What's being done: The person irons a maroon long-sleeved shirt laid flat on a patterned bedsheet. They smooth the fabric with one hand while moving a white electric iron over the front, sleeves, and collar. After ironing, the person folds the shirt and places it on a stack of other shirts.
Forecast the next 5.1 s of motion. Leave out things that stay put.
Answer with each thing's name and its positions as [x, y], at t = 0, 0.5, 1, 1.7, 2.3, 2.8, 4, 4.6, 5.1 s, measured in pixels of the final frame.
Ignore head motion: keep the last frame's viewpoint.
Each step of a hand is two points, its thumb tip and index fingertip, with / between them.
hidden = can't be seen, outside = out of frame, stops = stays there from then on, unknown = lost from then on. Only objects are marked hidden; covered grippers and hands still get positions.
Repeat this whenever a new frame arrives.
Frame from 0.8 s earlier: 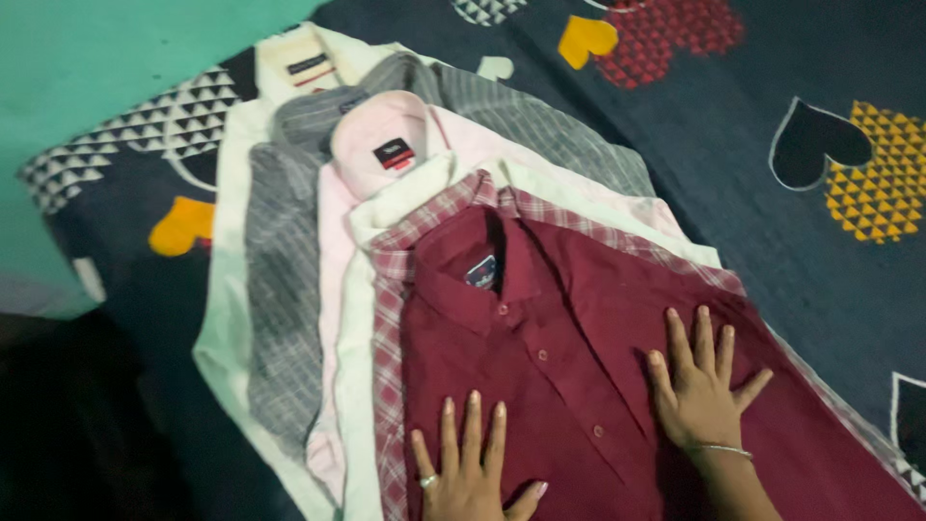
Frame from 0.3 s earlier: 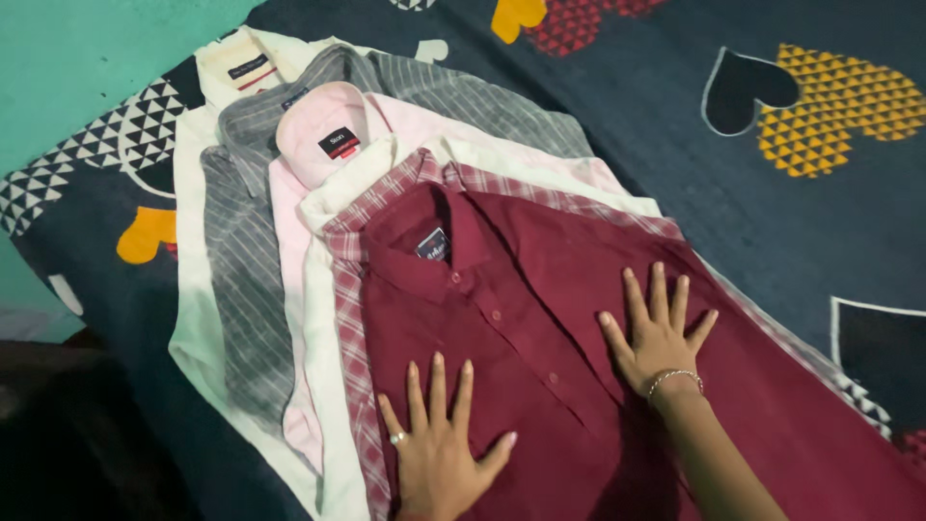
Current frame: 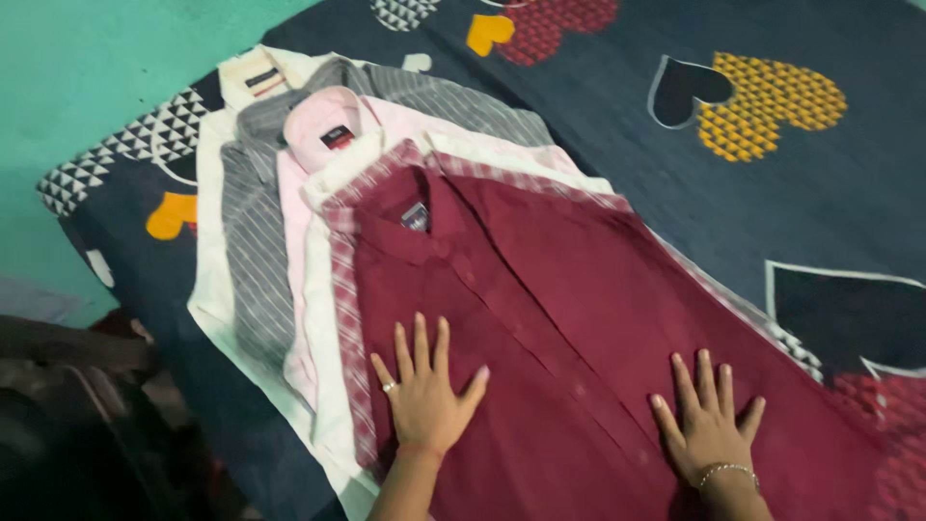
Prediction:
left hand: [486, 370]/[439, 318] [605, 485]/[561, 407] [606, 473]/[559, 398] [387, 242]/[335, 205] [311, 99]/[263, 59] [343, 112]/[290, 76] [418, 178]/[349, 132] [506, 296]/[417, 238] [668, 476]/[543, 372]
right hand: [654, 399]/[678, 352] [686, 454]/[723, 406] [682, 439]/[716, 389] [560, 246]/[580, 202] [414, 120]/[420, 59] [446, 122]/[449, 57] [545, 176]/[555, 105] [699, 259]/[707, 163] [844, 392]/[848, 259]

